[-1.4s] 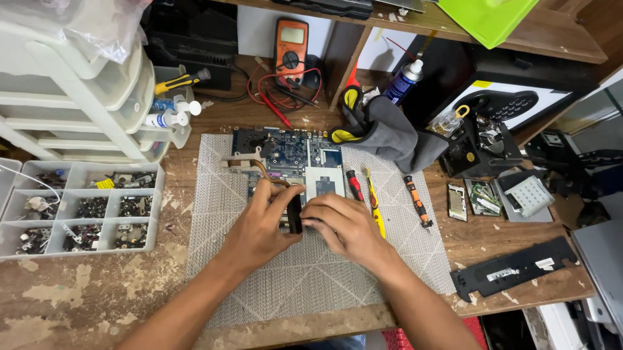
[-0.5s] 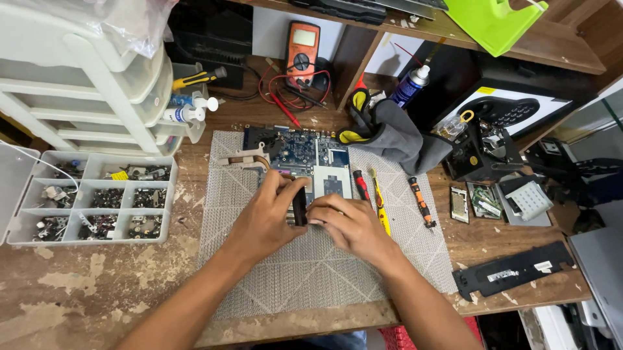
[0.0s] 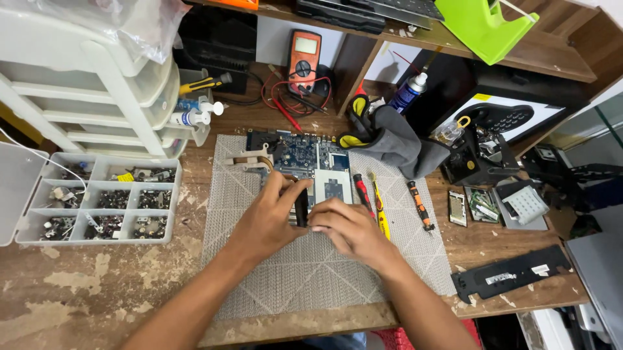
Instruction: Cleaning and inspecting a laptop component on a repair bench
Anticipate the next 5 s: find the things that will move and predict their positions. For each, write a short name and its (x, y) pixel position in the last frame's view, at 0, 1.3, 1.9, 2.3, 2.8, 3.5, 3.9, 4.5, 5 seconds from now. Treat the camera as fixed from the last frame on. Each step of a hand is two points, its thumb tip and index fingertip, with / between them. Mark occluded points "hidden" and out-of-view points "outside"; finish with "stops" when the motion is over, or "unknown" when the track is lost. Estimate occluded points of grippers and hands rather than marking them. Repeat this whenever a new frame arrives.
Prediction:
laptop heatsink with copper heat pipe: (271, 167) (327, 179) (332, 191) (325, 195) (326, 224) (322, 236) (323, 233) (333, 212) (326, 211)
small black brush: hidden (340, 195) (342, 198) (366, 194) (346, 205) (345, 206) (342, 203) (356, 195) (353, 201)
left hand: (303, 222)/(308, 184) (324, 240)/(321, 195) (317, 217)/(321, 190) (298, 195)/(302, 183) (304, 198)/(307, 194) (302, 200)/(307, 199) (300, 196)/(308, 196) (301, 199)/(307, 192) (287, 195)/(290, 188)
right hand: (319, 222)/(308, 225) (327, 208)/(325, 200) (323, 207)/(325, 205) (360, 191)/(358, 189) (331, 211)/(333, 204) (330, 208)/(332, 208) (332, 204)/(334, 204) (350, 195)/(348, 196) (342, 200)/(343, 200)

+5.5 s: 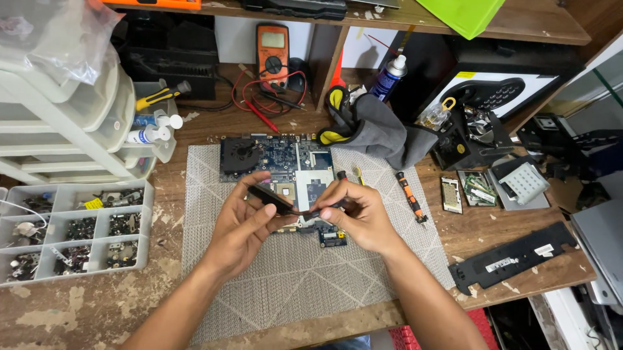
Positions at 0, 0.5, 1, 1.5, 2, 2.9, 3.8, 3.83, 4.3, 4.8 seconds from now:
laptop heatsink with copper heat pipe: (303, 213) (301, 212) (307, 212) (314, 200) (297, 176) (303, 160) (332, 175) (333, 176) (349, 171) (351, 176)
gray and yellow microfiber cloth: (378, 130) (378, 130) (378, 130) (378, 130) (378, 130) (370, 123) (364, 169) (365, 169) (360, 164) (349, 171)
small black brush: (333, 206) (326, 214) (328, 205) (351, 193) (385, 184) (380, 181) stops
left hand: (269, 210)/(267, 176) (280, 209)/(277, 169) (284, 215)/(277, 167) (278, 214)/(268, 162) (264, 199)/(251, 171) (293, 215)/(271, 210) (332, 223)/(311, 209) (335, 224)/(315, 207) (350, 215)/(338, 192) (341, 218)/(336, 205)
right hand: (318, 211)/(321, 209) (305, 218)/(309, 214) (314, 207)/(316, 206) (338, 193)/(341, 194) (379, 186)/(372, 180) (388, 142)/(391, 139) (363, 212)/(375, 206) (365, 209)/(372, 206) (363, 180)/(361, 185) (340, 200)/(341, 200)

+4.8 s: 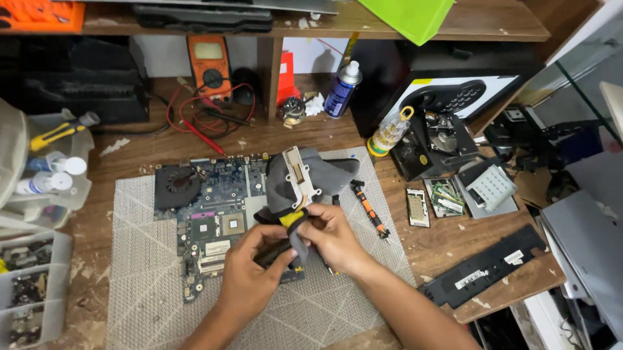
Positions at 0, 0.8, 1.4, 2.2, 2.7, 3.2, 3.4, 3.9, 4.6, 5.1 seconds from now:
laptop heatsink with copper heat pipe: (303, 202) (318, 214) (309, 206) (294, 199) (291, 197) (299, 201) (304, 206) (312, 199) (322, 194) (324, 212)
gray and yellow microfiber cloth: (302, 194) (293, 207) (282, 207) (280, 205) (288, 202) (287, 207) (287, 209) (287, 207) (286, 207) (290, 212)
left hand: (294, 251)/(288, 235) (298, 262)/(291, 254) (288, 249)/(280, 238) (288, 243)/(276, 226) (285, 242)/(269, 230) (291, 248)/(291, 237) (288, 250)/(292, 257) (298, 254)/(290, 252) (310, 259)/(301, 252) (303, 265)/(293, 256)
right hand: (294, 229)/(294, 229) (305, 234)/(296, 232) (294, 235)/(291, 228) (295, 231)/(293, 214) (311, 215)/(306, 207) (304, 237)/(295, 224) (307, 245)/(295, 233) (311, 227)/(296, 222) (319, 208)/(316, 226) (317, 235)/(304, 234)

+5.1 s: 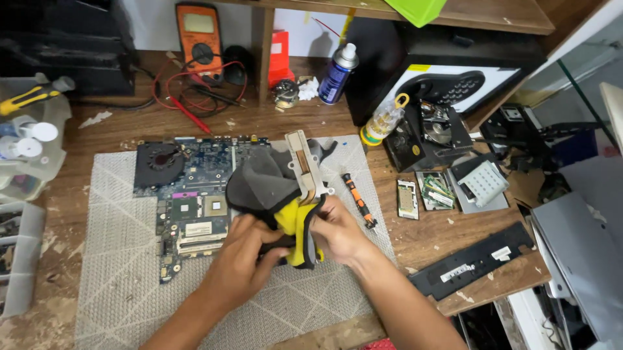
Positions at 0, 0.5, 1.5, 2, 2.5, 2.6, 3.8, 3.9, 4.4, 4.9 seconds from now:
laptop heatsink with copper heat pipe: (311, 196) (313, 198) (296, 184) (301, 180) (270, 183) (270, 182) (303, 197) (303, 196) (297, 203) (308, 192)
gray and yellow microfiber cloth: (274, 194) (275, 199) (267, 195) (271, 193) (288, 194) (286, 195) (273, 199) (273, 200) (273, 199) (279, 200)
left hand: (285, 249)/(276, 240) (283, 250)/(280, 241) (267, 232)/(269, 231) (282, 230)/(274, 226) (265, 232)/(254, 221) (266, 232)/(255, 220) (274, 247)/(279, 236) (275, 247)/(282, 239) (274, 253)/(288, 241) (282, 244)/(297, 250)
right hand: (301, 220)/(289, 218) (307, 228)/(301, 215) (288, 220)/(283, 210) (301, 202)/(302, 215) (337, 186)/(318, 180) (332, 188)/(315, 184) (288, 228)/(283, 226) (287, 229)/(280, 226) (305, 209)/(302, 205) (312, 203)/(301, 208)

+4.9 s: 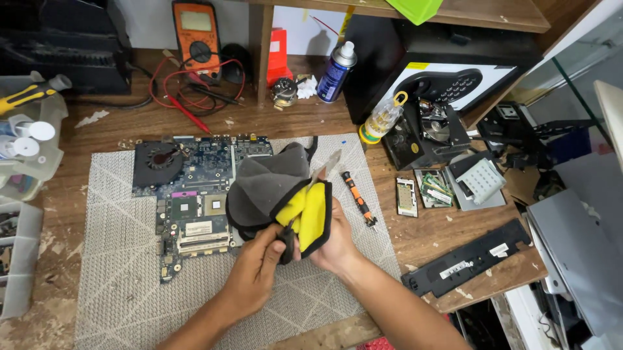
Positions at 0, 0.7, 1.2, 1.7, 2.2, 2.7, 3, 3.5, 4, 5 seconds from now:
laptop heatsink with copper heat pipe: (308, 191) (285, 195) (305, 194) (298, 201) (284, 193) (280, 188) (279, 188) (269, 182) (296, 182) (325, 191)
gray and yellow microfiber cloth: (278, 198) (273, 195) (277, 198) (269, 196) (264, 197) (267, 199) (265, 199) (281, 198) (271, 201) (280, 197)
left hand: (282, 243)/(297, 248) (248, 229)/(278, 240) (288, 253)/(293, 250) (294, 255)/(282, 247) (286, 242)/(269, 244) (276, 238)/(264, 242) (273, 242)/(264, 242) (277, 237)/(255, 240) (281, 242)/(273, 242) (295, 236)/(291, 224)
right hand: (311, 201)/(300, 206) (298, 212)/(291, 199) (299, 211)/(292, 216) (304, 215)/(293, 206) (288, 221)/(282, 206) (287, 223)/(285, 220) (287, 210)/(298, 224) (317, 206)/(305, 196) (303, 233)/(288, 216) (310, 227)/(297, 207)

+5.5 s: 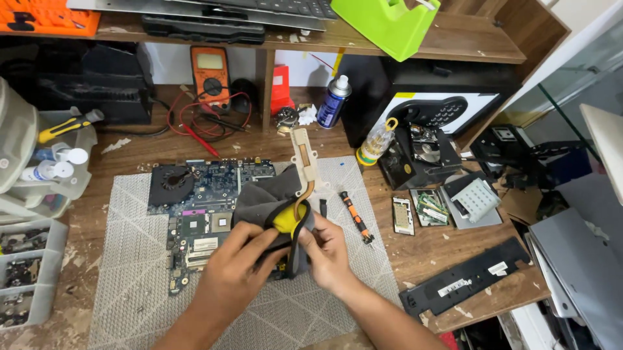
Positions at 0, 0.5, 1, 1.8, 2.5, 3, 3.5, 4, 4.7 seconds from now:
laptop heatsink with copper heat pipe: (303, 196) (301, 193) (282, 189) (257, 203) (236, 212) (249, 222) (214, 212) (222, 217) (201, 217)
gray and yellow microfiber cloth: (274, 212) (275, 210) (273, 214) (289, 217) (284, 220) (283, 222) (283, 219) (279, 223) (286, 218)
left hand: (283, 251)/(276, 231) (280, 238)/(275, 221) (267, 243)/(273, 219) (228, 199)/(240, 217) (211, 218)/(206, 222) (237, 235)/(233, 235) (185, 224)/(208, 208) (200, 232)/(199, 237) (204, 225)/(219, 218)
right hand: (299, 229)/(286, 220) (296, 232)/(290, 217) (285, 239)/(277, 221) (295, 230)/(287, 209) (312, 227)/(301, 209) (296, 226)/(298, 227) (320, 212)/(317, 206) (295, 226)/(307, 230) (326, 199)/(327, 207)

